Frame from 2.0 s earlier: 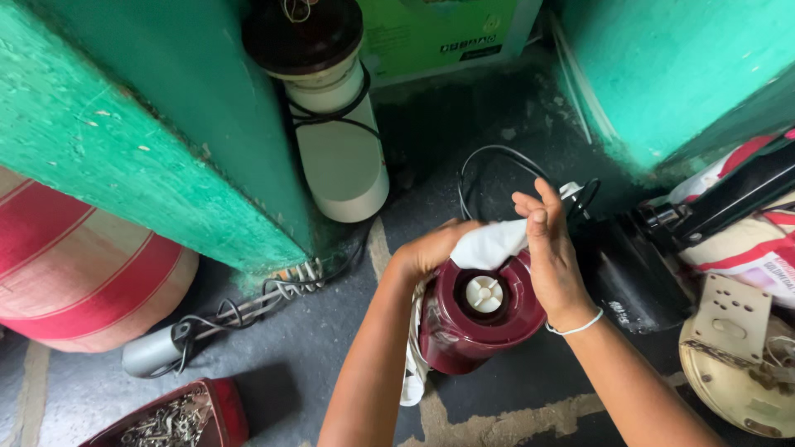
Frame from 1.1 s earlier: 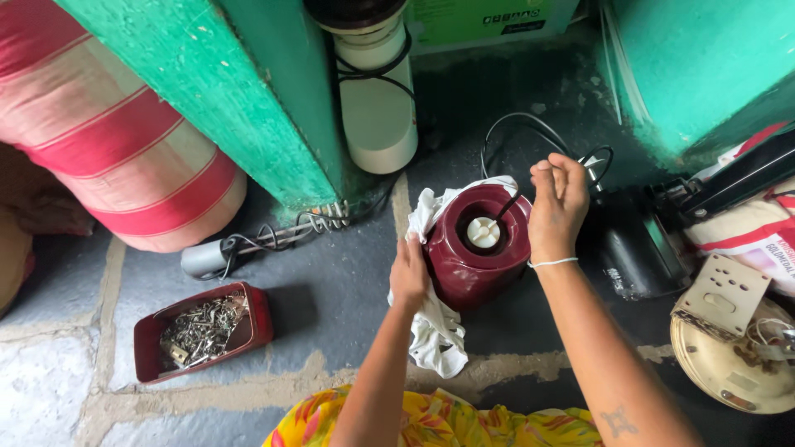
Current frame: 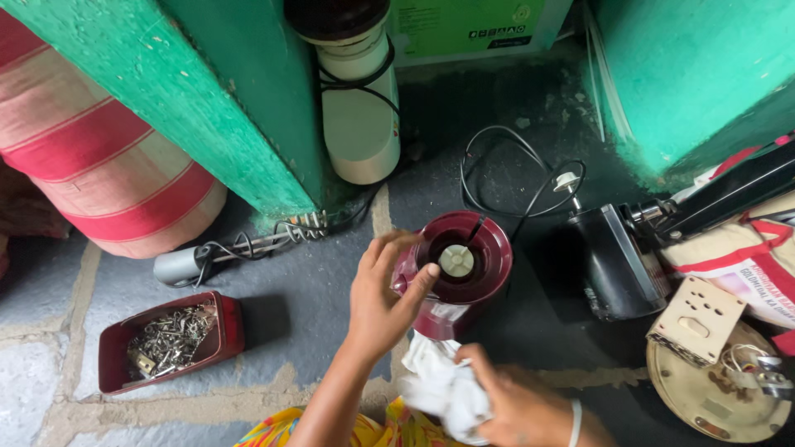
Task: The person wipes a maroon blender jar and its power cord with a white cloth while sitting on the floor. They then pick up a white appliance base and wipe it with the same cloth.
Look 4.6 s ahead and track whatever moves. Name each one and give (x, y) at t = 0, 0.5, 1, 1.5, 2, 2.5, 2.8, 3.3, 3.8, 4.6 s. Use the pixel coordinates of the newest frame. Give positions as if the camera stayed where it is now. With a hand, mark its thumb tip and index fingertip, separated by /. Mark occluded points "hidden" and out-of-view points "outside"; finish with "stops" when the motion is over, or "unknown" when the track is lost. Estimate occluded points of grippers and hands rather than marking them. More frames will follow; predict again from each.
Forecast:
maroon blender base: (457, 271) (455, 247) (421, 236) (389, 256) (400, 246) (474, 270) (475, 277) (470, 281) (517, 294) (507, 262)
white cloth: (445, 387) (524, 358) (581, 320) (490, 271) (446, 291) (568, 296) (505, 268) (511, 282) (488, 264) (477, 277)
left hand: (438, 268)/(418, 237) (478, 289)/(454, 258) (398, 232)/(375, 221) (342, 224)/(333, 251) (329, 230)/(344, 249) (391, 255)/(404, 276) (406, 267)/(417, 271) (387, 258)/(421, 265) (375, 257)/(413, 248) (383, 251)/(422, 255)
right hand: (473, 418)/(461, 355) (547, 365)/(535, 318) (561, 319)/(578, 275) (498, 253)/(505, 220) (413, 315)/(416, 284) (598, 273)/(607, 255) (505, 275)/(517, 243) (438, 241)/(451, 220) (405, 254)/(413, 243) (415, 284)/(408, 260)

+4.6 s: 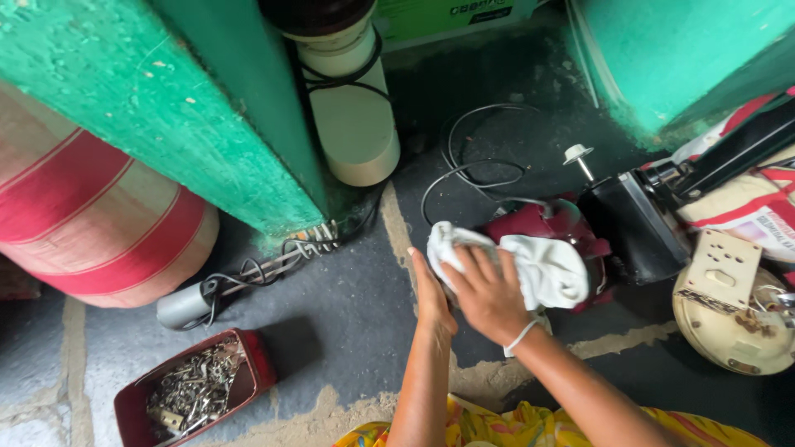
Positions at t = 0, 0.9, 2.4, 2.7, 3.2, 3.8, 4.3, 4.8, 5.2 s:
maroon blender base: (534, 246) (522, 262) (513, 275) (511, 272) (511, 269) (511, 270) (511, 268) (511, 267) (504, 268)
white cloth: (522, 268) (634, 279) (587, 282) (577, 297) (577, 278) (578, 293) stops
left hand: (412, 254)/(447, 251) (447, 248)/(454, 255) (503, 254)/(478, 227) (512, 254)/(489, 227) stops
right hand: (457, 285)/(447, 261) (650, 262)/(648, 242) (583, 258)/(583, 230) (565, 266)/(563, 237) (567, 254)/(565, 225) (563, 273)/(559, 249) (560, 275)/(556, 252) (565, 282)/(560, 258) (578, 320)/(584, 281)

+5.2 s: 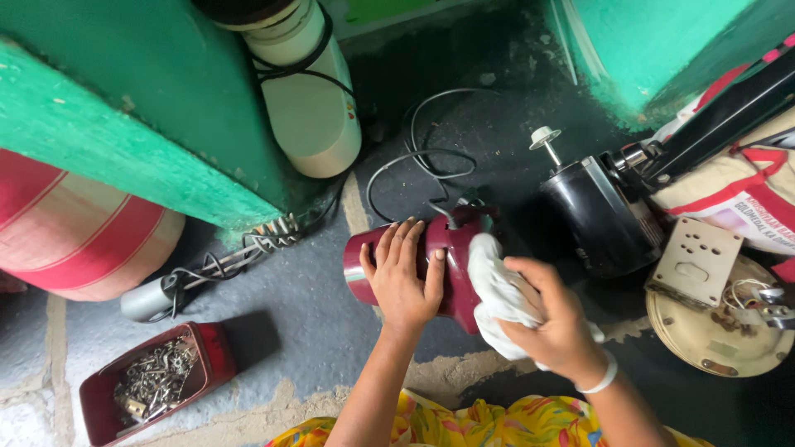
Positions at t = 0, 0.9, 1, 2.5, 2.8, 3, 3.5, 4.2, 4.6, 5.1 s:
maroon blender base: (429, 266) (433, 269) (434, 266) (438, 269) (429, 269) (431, 269) (424, 273) (421, 273) (414, 273) (414, 267)
white cloth: (502, 296) (551, 297) (562, 296) (489, 224) (475, 223) (482, 209) (487, 257) (501, 276) (473, 271) (475, 300)
right hand: (501, 319)/(506, 278) (528, 275)/(519, 236) (509, 262)/(497, 232) (474, 269)/(494, 211) (473, 251)/(490, 216) (469, 206)/(485, 180) (481, 291)/(483, 268) (460, 193)/(468, 186) (469, 295)/(462, 282) (469, 227)/(482, 207)

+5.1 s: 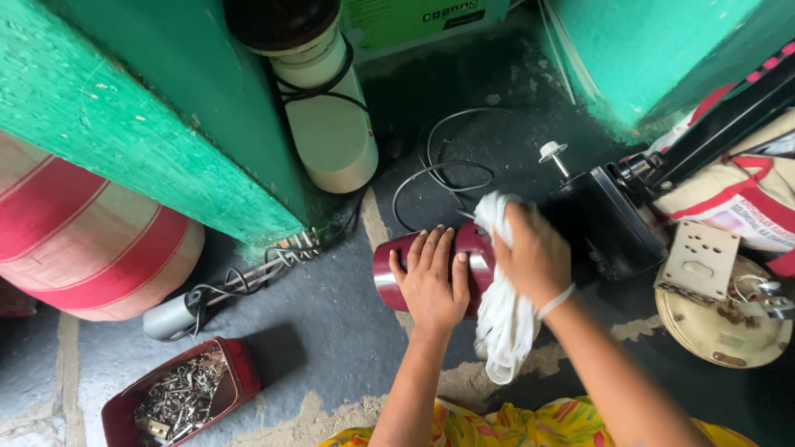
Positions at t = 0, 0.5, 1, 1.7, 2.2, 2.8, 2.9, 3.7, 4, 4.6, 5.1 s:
maroon blender base: (447, 268) (462, 272) (455, 277) (447, 273) (472, 254) (473, 257) (466, 258) (451, 256) (463, 248) (465, 243) (450, 255)
white cloth: (504, 298) (543, 287) (538, 312) (534, 364) (575, 344) (568, 306) (558, 303) (572, 297) (561, 273) (523, 286) (527, 284)
left hand: (461, 254)/(449, 230) (461, 255)/(449, 231) (458, 254)/(446, 230) (368, 252)/(383, 235) (405, 264)/(404, 250) (440, 301)/(398, 287) (430, 300)/(398, 291) (413, 280)/(376, 290) (444, 262)/(397, 252) (463, 252)/(419, 229) (367, 272)/(368, 258)
right hand: (495, 230)/(507, 211) (512, 219)/(507, 212) (535, 242)/(532, 241) (526, 321)/(522, 289) (560, 298)/(548, 290) (561, 266)/(555, 226) (549, 269)/(547, 225) (576, 254)/(569, 227) (562, 244)/(570, 214) (544, 261)/(542, 236) (544, 245)/(540, 221)

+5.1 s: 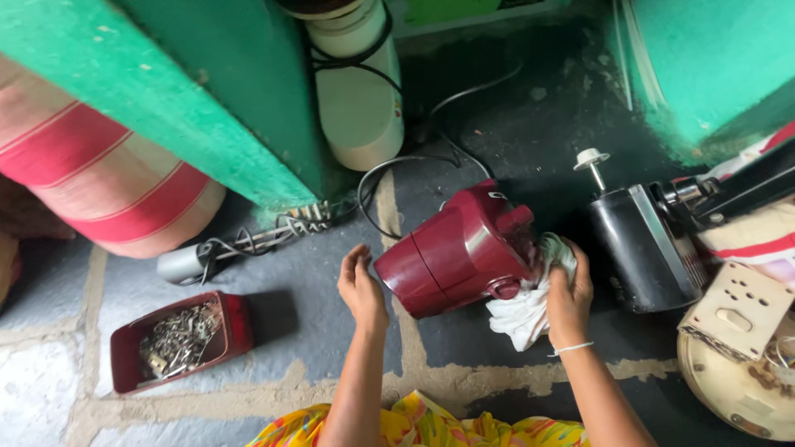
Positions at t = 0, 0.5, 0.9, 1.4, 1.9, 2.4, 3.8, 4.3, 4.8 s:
maroon blender base: (457, 253) (459, 258) (433, 272) (447, 268) (481, 243) (458, 235) (470, 220) stops
white cloth: (529, 300) (523, 316) (528, 319) (508, 311) (537, 305) (545, 214) (579, 263) (496, 254) (480, 289)
black blender power cord: (416, 156) (416, 156) (416, 156) (416, 156) (416, 156) (389, 231) (317, 231) (317, 231) (326, 234)
left hand: (367, 255)/(372, 242) (398, 268)/(376, 247) (395, 264)/(397, 222) (385, 259)/(418, 218) (446, 253)/(427, 216) (420, 250)/(422, 224) (442, 251)/(406, 206) (451, 282)/(421, 225) (393, 246)/(392, 232)
right hand: (556, 263)/(558, 236) (541, 284)/(559, 251) (542, 274)/(564, 248) (523, 265)/(525, 239) (574, 250)/(584, 224) (528, 216)/(553, 169) (565, 242)/(607, 205) (454, 256)/(437, 250) (454, 316)/(437, 299)

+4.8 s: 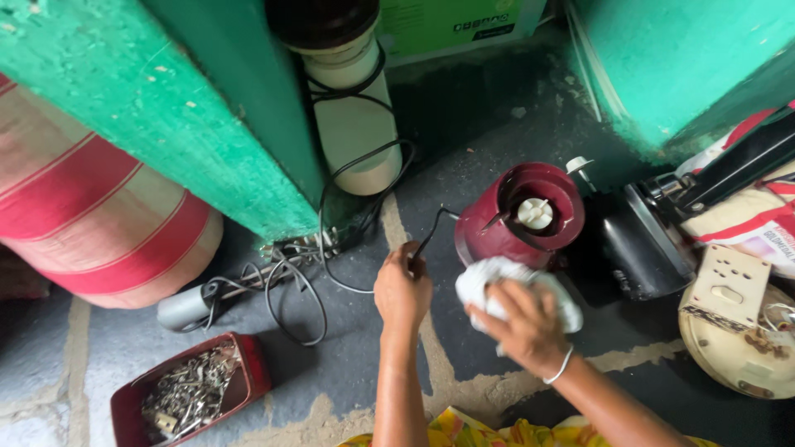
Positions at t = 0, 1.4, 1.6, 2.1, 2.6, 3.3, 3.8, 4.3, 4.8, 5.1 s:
white cloth: (512, 291) (438, 304) (425, 249) (392, 298) (395, 378) (386, 360) (319, 332) (349, 327) (307, 283) (267, 291)
black blender power cord: (360, 255) (337, 289) (325, 292) (295, 285) (306, 292) (299, 304) (398, 276) (412, 363) (427, 279) (414, 250)
left hand: (419, 261)/(415, 247) (352, 310)/(337, 324) (367, 320)/(355, 327) (405, 308)/(377, 280) (428, 330)/(405, 316) (426, 330)/(406, 304) (331, 303)/(305, 289) (414, 311)/(396, 297) (338, 271)/(309, 267) (319, 277)/(295, 281)
right hand: (489, 321)/(473, 306) (487, 252)/(463, 246) (468, 215)/(452, 211) (389, 290)/(366, 283) (490, 287)/(507, 283) (450, 293)/(441, 271) (540, 241)/(538, 253) (489, 288)/(479, 261) (561, 276)/(564, 247) unknown

